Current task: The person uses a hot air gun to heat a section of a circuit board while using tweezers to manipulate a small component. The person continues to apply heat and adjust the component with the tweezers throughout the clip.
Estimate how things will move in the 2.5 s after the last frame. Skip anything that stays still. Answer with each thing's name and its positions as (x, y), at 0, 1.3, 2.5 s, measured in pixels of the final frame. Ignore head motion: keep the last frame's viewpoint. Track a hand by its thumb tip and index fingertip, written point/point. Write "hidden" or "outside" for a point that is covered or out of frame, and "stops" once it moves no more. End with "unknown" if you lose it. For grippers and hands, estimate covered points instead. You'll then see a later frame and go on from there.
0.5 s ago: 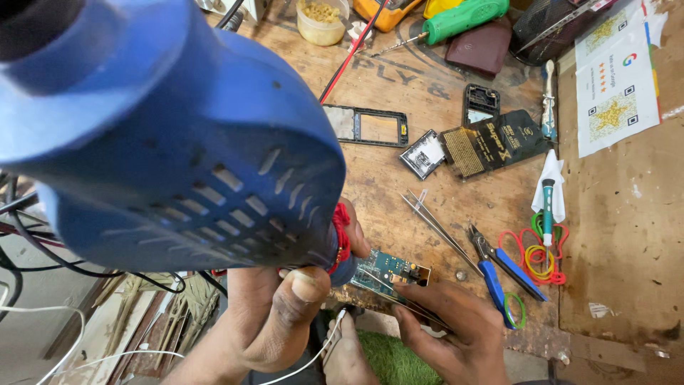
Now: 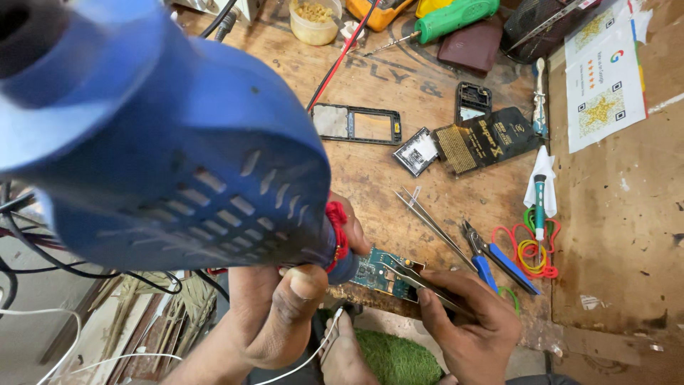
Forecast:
blue hot air gun: (174, 150) (186, 148) (207, 147)
metal tweezers: (426, 286) (395, 291) (393, 292)
left hand: (306, 290)/(329, 242) (308, 276)/(325, 220) (311, 276)/(320, 214)
right hand: (424, 293)/(431, 276) (397, 304)/(397, 280) (394, 303)/(395, 283)

